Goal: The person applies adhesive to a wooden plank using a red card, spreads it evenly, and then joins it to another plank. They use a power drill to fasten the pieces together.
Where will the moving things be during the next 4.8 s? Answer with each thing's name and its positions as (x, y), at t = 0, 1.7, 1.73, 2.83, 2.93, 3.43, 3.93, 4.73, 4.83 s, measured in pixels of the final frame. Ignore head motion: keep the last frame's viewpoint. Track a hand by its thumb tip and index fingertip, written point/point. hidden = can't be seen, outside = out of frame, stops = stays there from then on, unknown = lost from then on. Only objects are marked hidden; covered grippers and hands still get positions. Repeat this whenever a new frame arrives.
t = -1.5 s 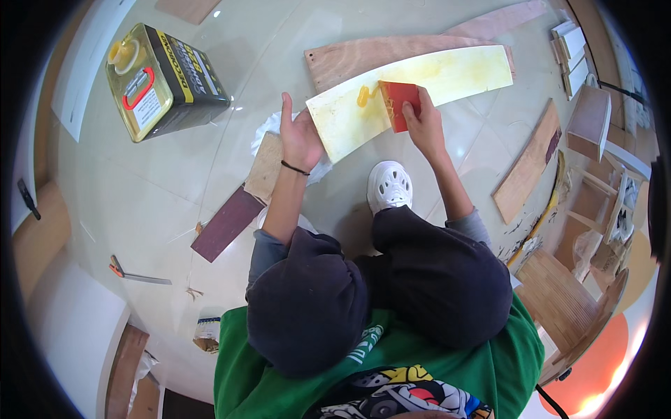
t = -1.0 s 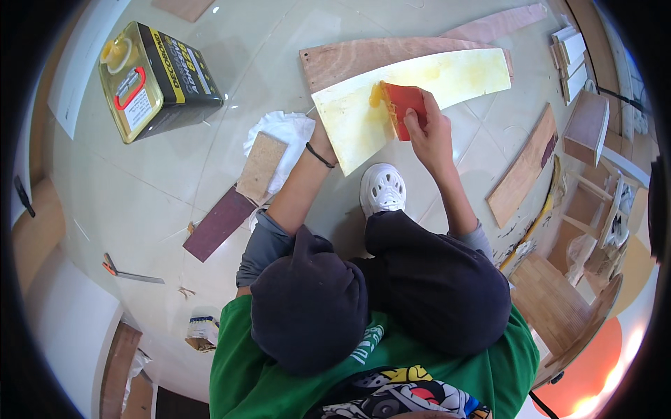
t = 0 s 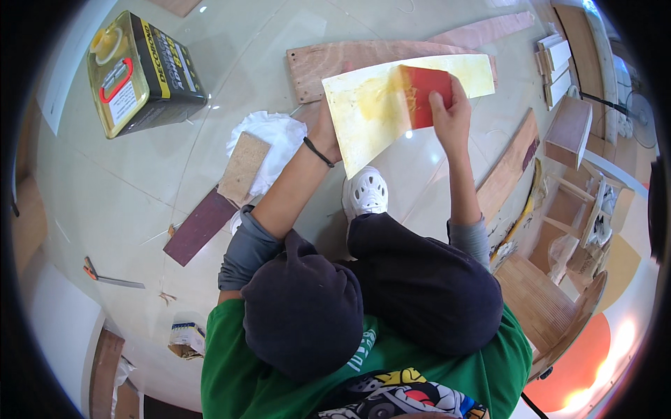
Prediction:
red spreader card: (427, 96) (440, 101) (437, 100) (421, 115) (416, 122) (479, 93) (444, 79) (418, 82) (406, 83)
pale yellow laminate strip: (414, 90) (418, 101) (413, 101) (439, 72) (445, 71) (407, 93) (395, 90) (385, 89) (382, 89)
left hand: (338, 66)/(380, 76) (359, 81)/(395, 91) (358, 81)/(395, 91) (386, 84)/(413, 90) (385, 85)/(413, 91) (347, 72)/(383, 79) (285, 77)/(332, 70) (267, 81)/(324, 72) (266, 81)/(324, 71)
right hand: (434, 90)/(440, 75) (447, 96)/(449, 79) (446, 97)/(448, 80) (435, 112)/(436, 83) (433, 118)/(434, 85) (490, 90)/(491, 75) (450, 74)/(455, 64) (418, 77)/(423, 66) (409, 79)/(415, 67)

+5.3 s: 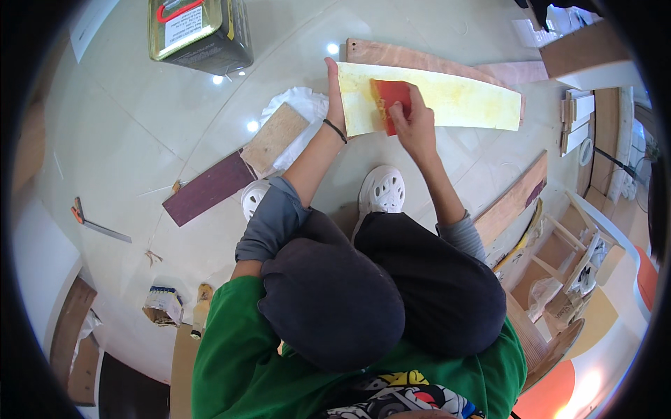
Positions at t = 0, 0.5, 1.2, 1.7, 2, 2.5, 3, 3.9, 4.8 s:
red spreader card: (391, 105) (460, 117) (471, 127) (468, 125) (441, 120) (467, 127) (391, 145) (400, 133) (455, 107)
pale yellow laminate strip: (435, 101) (432, 101) (431, 98) (430, 97) (429, 98) (431, 97) (430, 98) (452, 100) (482, 111)
left hand: (321, 60)/(383, 68) (327, 60)/(375, 64) (309, 53)/(351, 56) (310, 55)/(352, 57) (310, 55)/(349, 58) (311, 53)/(350, 58) (310, 55)/(353, 58) (375, 73)/(409, 81) (408, 80)/(434, 91)
right hand: (396, 102)/(401, 87) (467, 116)/(472, 100) (478, 127)/(485, 118) (468, 126)/(476, 119) (440, 127)/(448, 116) (470, 127)/(479, 118) (405, 146)/(409, 127) (412, 140)/(418, 109) (464, 109)/(475, 90)

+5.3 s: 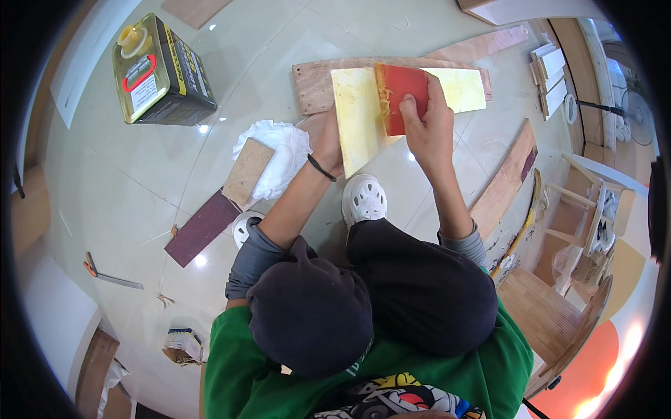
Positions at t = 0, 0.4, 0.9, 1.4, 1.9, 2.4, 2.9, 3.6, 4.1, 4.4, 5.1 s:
red spreader card: (403, 98) (436, 98) (418, 100) (380, 100) (458, 164) (429, 123) (505, 185) (504, 245) (509, 246) (504, 244) (494, 258)
pale yellow laminate strip: (425, 94) (400, 100) (387, 106) (447, 101) (360, 98) (324, 103) (482, 150) (495, 202) (497, 205) (491, 207) (483, 203)
left hand: (340, 91)/(372, 90) (325, 93)/(358, 85) (294, 91)/(334, 80) (305, 81)/(360, 79) (207, 113)/(259, 87) (158, 165)/(183, 135) unknown
right hand: (406, 94)/(414, 77) (443, 94)/(444, 78) (429, 94)/(431, 76) (420, 88)/(412, 56) (471, 168)/(459, 153) (443, 129)/(431, 113) (513, 197)/(509, 177) (507, 254)/(507, 243) (512, 253)/(510, 246) (509, 251)/(506, 245) (500, 260)/(493, 257)

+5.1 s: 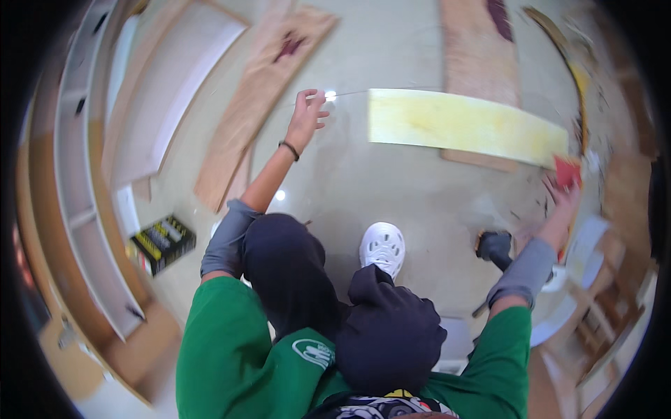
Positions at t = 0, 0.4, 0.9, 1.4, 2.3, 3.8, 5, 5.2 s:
red spreader card: (567, 171) (431, 79) (303, 70) (333, 61) (211, 149) (323, 42) (336, 59) (334, 56)
black and gold adhesive can: (161, 244) (161, 244) (161, 244) (161, 244) (152, 251) (185, 75) (186, 75) (190, 72)
wooden plank with dark red streaks: (252, 105) (252, 105) (258, 134) (250, 144) stops
left hand: (316, 97)/(317, 99) (206, 224)/(204, 225) (220, 196)/(226, 202) (241, 249)/(232, 244) (161, 243)/(155, 262) (202, 81)/(229, 33) (208, 79)/(234, 36) (206, 79)/(242, 34)
right hand: (575, 171)/(567, 168) (445, 80)/(437, 67) (303, 62)/(303, 61) (332, 56)/(333, 53) (205, 151)/(210, 138) (324, 32)/(326, 30) (340, 51)/(341, 46) (337, 48)/(338, 43)

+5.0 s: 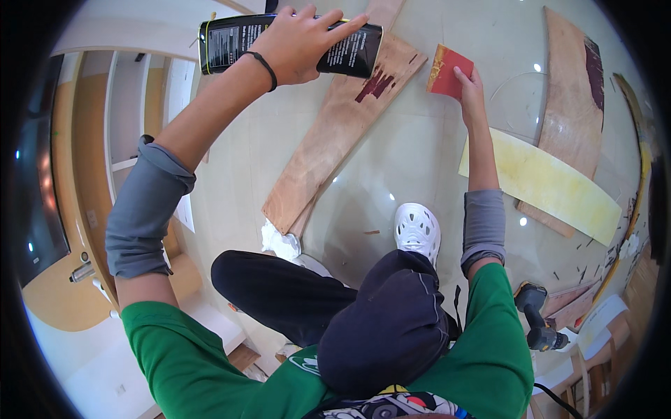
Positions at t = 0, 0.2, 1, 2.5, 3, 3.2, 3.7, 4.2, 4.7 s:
red spreader card: (449, 72) (448, 68) (449, 67) (439, 64) (429, 49) (416, 43) (408, 45) (407, 44) (398, 52)
black and gold adhesive can: (290, 46) (293, 43) (316, 25) (302, 38) (297, 41) (297, 47) (292, 49) (314, 59) (240, 82)
left hand: (317, 58)/(364, 18) (311, 55)/(372, 19) (330, 41)/(398, 18) (320, 51)/(380, 26) (315, 61)/(365, 22) (311, 67)/(355, 21) (306, 69)/(347, 21) (310, 85)/(311, 26) (264, 99)/(211, 92)
right hand: (456, 66)/(455, 59) (454, 62)/(453, 55) (454, 66)/(458, 58) (443, 61)/(447, 50) (433, 54)/(435, 41) (424, 49)/(416, 33) (416, 50)/(403, 35) (411, 50)/(400, 34) (407, 57)/(404, 42)

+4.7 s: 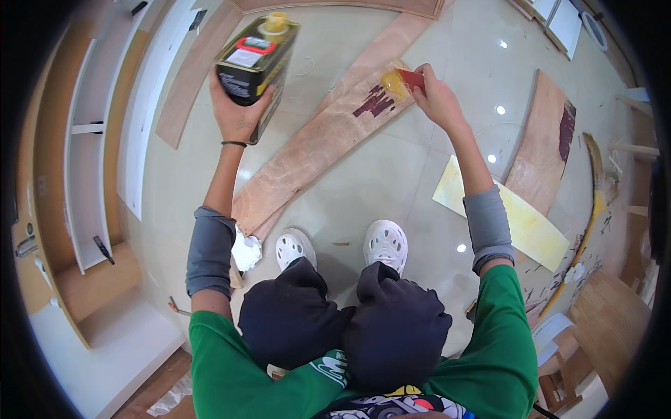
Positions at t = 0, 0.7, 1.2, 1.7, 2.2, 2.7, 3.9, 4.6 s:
red spreader card: (410, 80) (383, 90) (416, 67) (410, 80) (394, 73) (391, 90) (401, 70) (379, 73)
black and gold adhesive can: (255, 63) (200, 106) stops
left hand: (271, 89)/(217, 65) (220, 114)/(178, 132) (312, 195)/(284, 159) (304, 191)/(269, 159) (294, 205)/(259, 169) (290, 202)/(262, 167) stops
right hand: (417, 86)/(418, 73) (388, 94)/(390, 83) (418, 67)/(421, 56) (410, 75)/(414, 66) (398, 75)/(400, 64) (398, 93)/(399, 81) (402, 70)/(406, 59) (385, 75)/(385, 61)

